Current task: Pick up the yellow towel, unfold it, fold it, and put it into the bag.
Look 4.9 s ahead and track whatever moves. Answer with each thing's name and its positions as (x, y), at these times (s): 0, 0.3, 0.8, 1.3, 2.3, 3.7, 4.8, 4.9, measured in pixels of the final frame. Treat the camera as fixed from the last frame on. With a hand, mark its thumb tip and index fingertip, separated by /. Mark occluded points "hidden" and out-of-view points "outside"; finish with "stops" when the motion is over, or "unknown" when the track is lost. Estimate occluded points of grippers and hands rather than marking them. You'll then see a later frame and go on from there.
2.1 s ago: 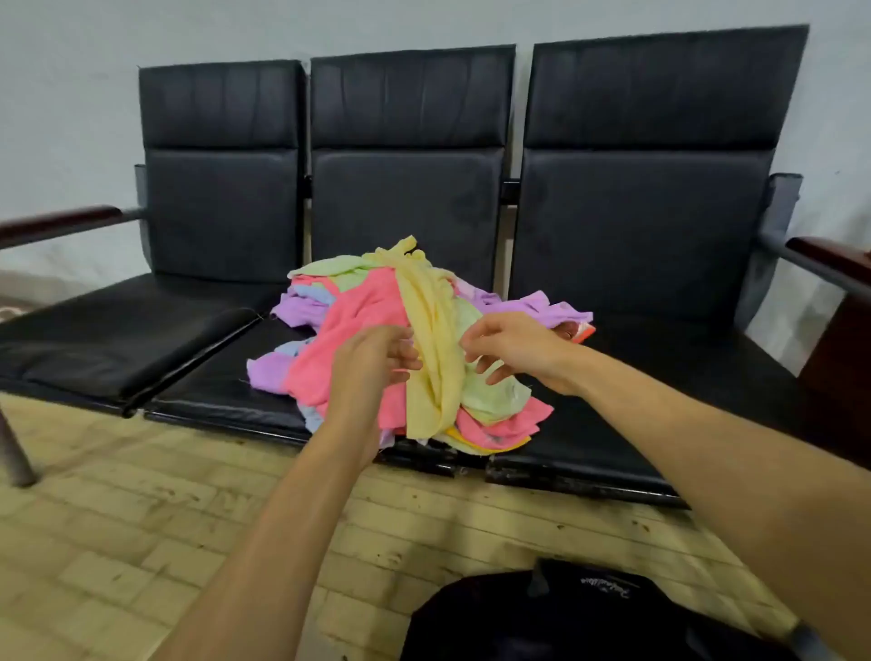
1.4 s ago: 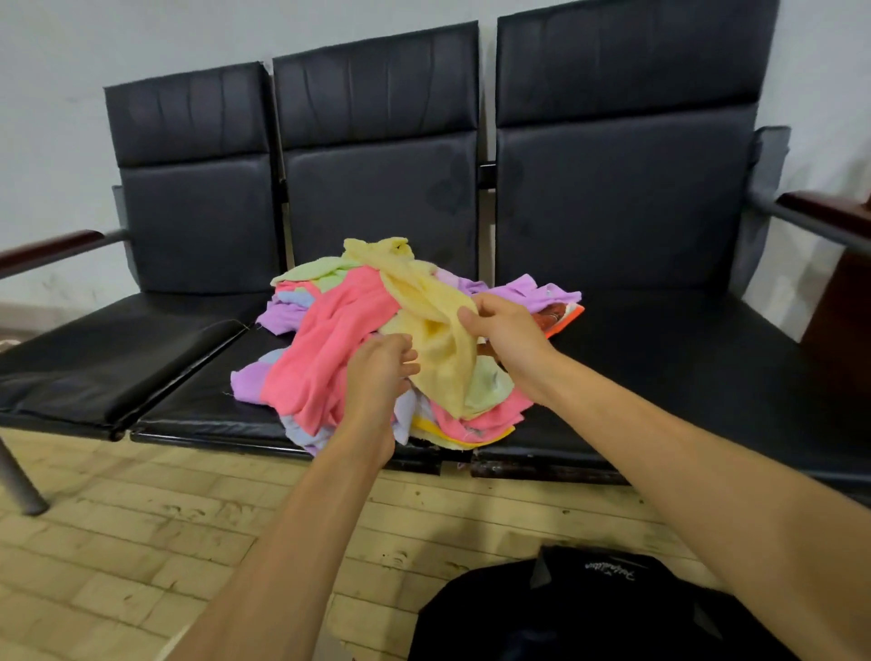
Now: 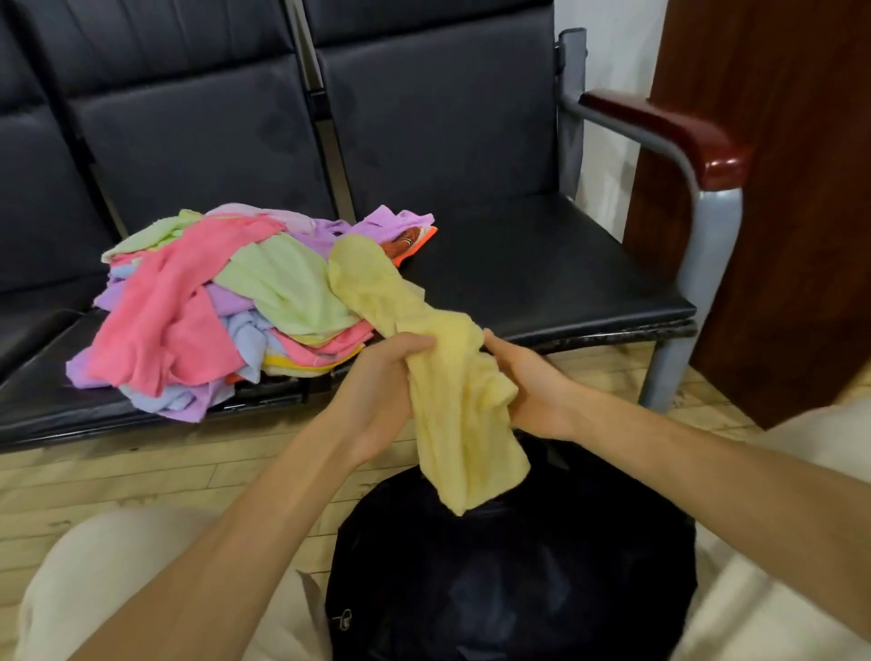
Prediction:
yellow towel: (446, 365) (453, 373) (468, 363) (453, 406) (452, 370) (451, 363) (435, 415) (435, 413)
left hand: (436, 342)/(460, 330) (449, 333)/(468, 340) (451, 350)/(467, 354) (334, 309)/(364, 312) (331, 350)/(322, 366) (335, 337)/(331, 301) (323, 320)/(337, 327) (347, 344)/(345, 326)
right hand: (475, 334)/(452, 367) (469, 355)/(453, 368) (482, 332)/(481, 337) (489, 373)/(505, 349) (539, 268)/(547, 257) (555, 251)/(535, 247) (523, 343)/(519, 322) (523, 337)/(519, 313)

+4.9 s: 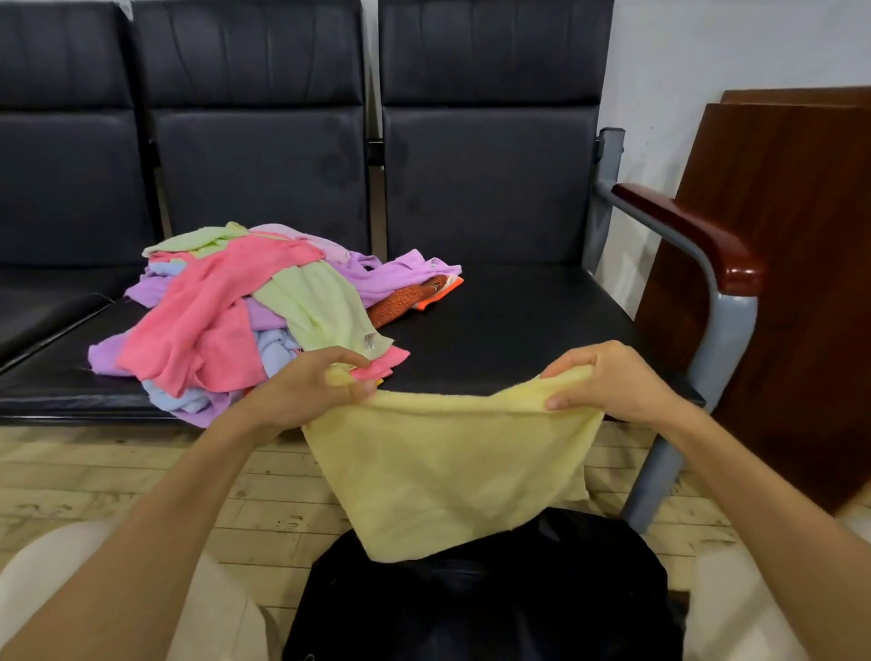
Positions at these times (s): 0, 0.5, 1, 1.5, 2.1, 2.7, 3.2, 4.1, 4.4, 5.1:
yellow towel: (449, 463) (472, 453) (466, 427) (448, 438) (456, 420) (488, 402) (508, 364) (499, 365) stops
left hand: (374, 380)/(374, 362) (347, 385)/(363, 355) (315, 323)/(329, 317) (310, 316)/(311, 315) (320, 336)/(320, 328) (345, 290)/(356, 297) (405, 270)/(410, 278) (441, 337)/(450, 320) (419, 334)/(434, 313) (404, 367)/(420, 368)
right hand: (542, 403)/(541, 379) (566, 351)/(558, 346) (589, 328)/(588, 322) (584, 348)/(587, 336) (592, 338)/(599, 326) (629, 271)/(615, 277) (607, 246)/(593, 257) (545, 332)/(537, 323) (568, 313)/(554, 309) (599, 360)/(585, 363)

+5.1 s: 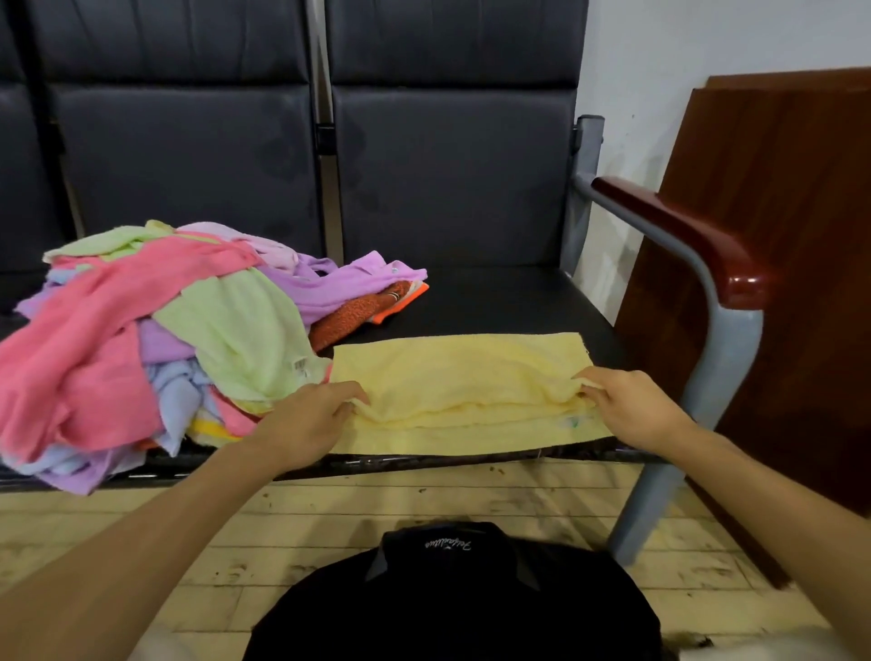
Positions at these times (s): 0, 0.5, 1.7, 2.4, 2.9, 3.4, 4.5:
yellow towel: (465, 391) (473, 378) (468, 384) (489, 399) (468, 405) (547, 413) (469, 423)
left hand: (348, 402)/(369, 401) (338, 368)/(354, 369) (368, 393)/(336, 372) (378, 387)/(375, 385) (346, 355)/(346, 360) (533, 346)/(540, 353) (411, 442)/(418, 435)
right hand: (583, 387)/(566, 389) (617, 355)/(594, 339) (586, 381)/(598, 391) (593, 395)/(606, 385) (553, 366)/(569, 370) (585, 363)/(571, 380) (495, 369)/(487, 362)

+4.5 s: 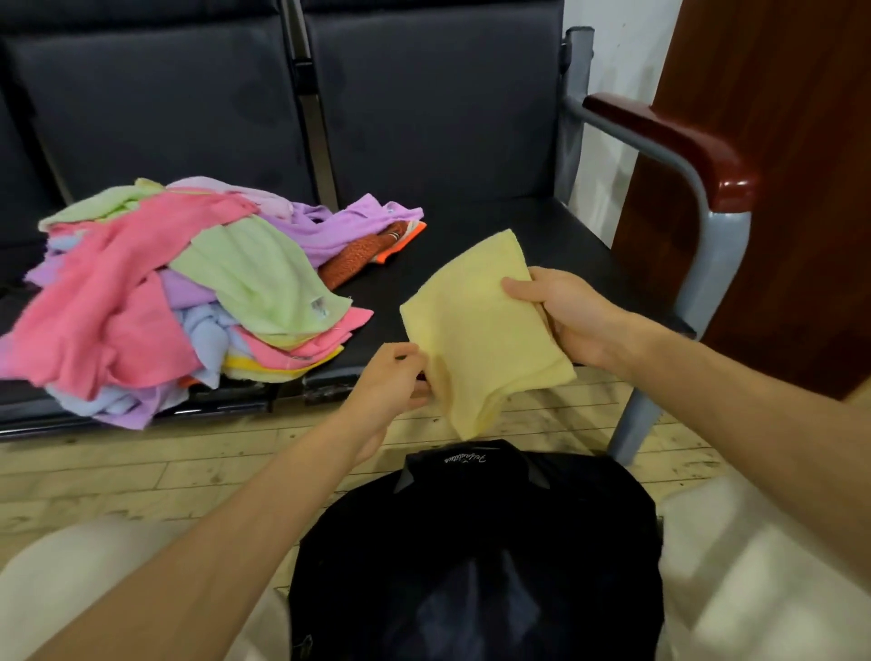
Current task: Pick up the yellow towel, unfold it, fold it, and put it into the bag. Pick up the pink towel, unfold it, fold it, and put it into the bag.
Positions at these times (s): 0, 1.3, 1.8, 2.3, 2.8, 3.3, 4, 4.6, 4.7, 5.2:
yellow towel: (479, 334) (418, 608) (413, 608) (408, 558) stops
pink towel: (109, 289) (109, 289) (109, 289) (109, 289) (109, 289) (109, 289) (177, 267) (240, 279) (280, 276) (363, 292)
left hand: (428, 358)/(433, 353) (380, 586)/(372, 564) (372, 595)/(370, 593) (380, 514)/(390, 519) (251, 370)/(268, 355) (99, 359)/(81, 323) (148, 299)/(112, 326) (273, 294)/(280, 297) (289, 300)/(298, 284) (339, 305)/(333, 297)
right hand: (500, 284)/(492, 281) (446, 569)/(444, 537) (440, 592)/(444, 572) (455, 500)/(443, 505) (336, 332)/(322, 336) (239, 308)/(243, 288) (216, 288)/(232, 261) (268, 234)/(253, 228) (313, 205)/(300, 199) (487, 261)/(466, 250)

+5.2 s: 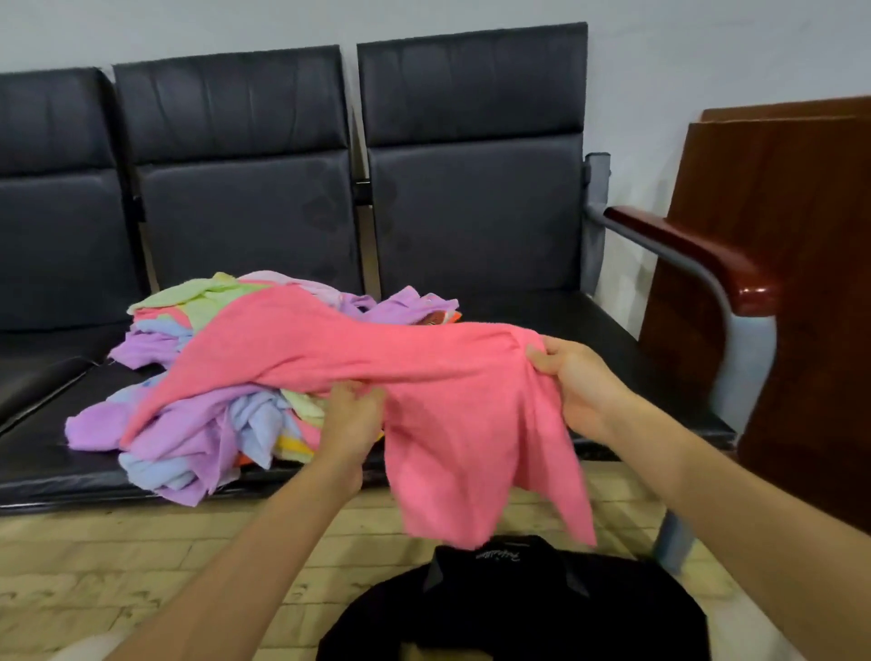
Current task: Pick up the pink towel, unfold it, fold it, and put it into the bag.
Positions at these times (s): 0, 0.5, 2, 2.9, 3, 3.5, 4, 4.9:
pink towel: (401, 375) (419, 405) (456, 416) (466, 454) (457, 457) (494, 499) (470, 486) (462, 459)
left hand: (390, 394)/(385, 387) (409, 384)/(391, 365) (432, 391)/(443, 381) (363, 384)/(364, 383) (364, 392)/(354, 385) (370, 425)/(376, 408) (387, 388)/(383, 405) (328, 361)/(326, 362)
right hand: (526, 358)/(506, 347) (527, 423)/(526, 423) (528, 374)/(528, 348) (553, 361)/(529, 360) (550, 374)/(547, 371) (585, 390)/(581, 389) (580, 372)/(573, 366) (580, 356)/(580, 347)

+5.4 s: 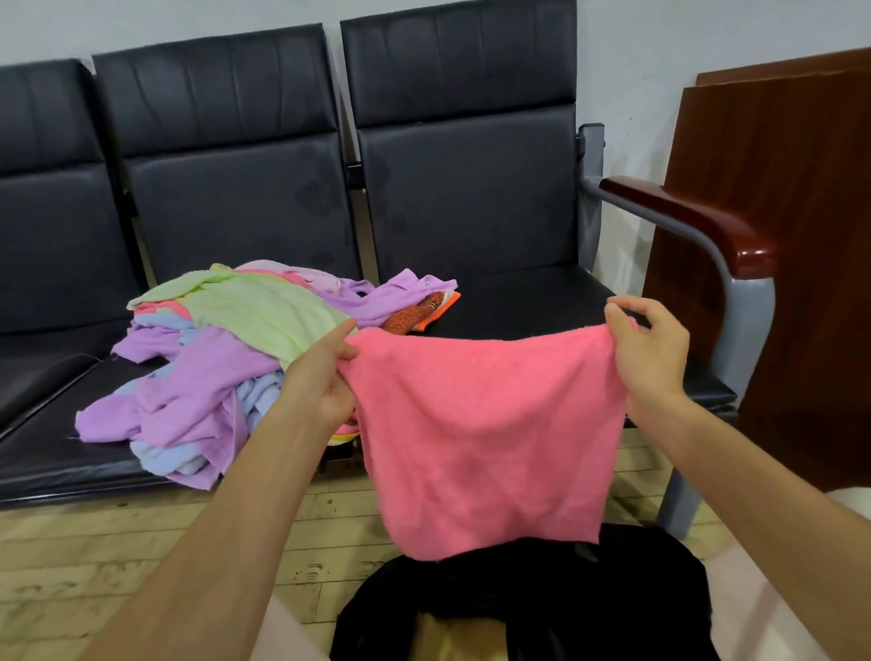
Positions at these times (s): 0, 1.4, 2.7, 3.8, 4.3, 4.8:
pink towel: (487, 436) (487, 428) (517, 392) (509, 381) (516, 369) (518, 381)
left hand: (361, 350)/(360, 322) (328, 340)/(327, 321) (369, 311)/(378, 318) (461, 378)/(452, 354) (418, 337)/(430, 332) (400, 389)/(431, 392)
right hand: (612, 306)/(610, 295) (611, 312)/(613, 300) (642, 264)/(637, 269) (563, 364)/(553, 349) (608, 317)/(580, 298) (639, 368)/(618, 370)

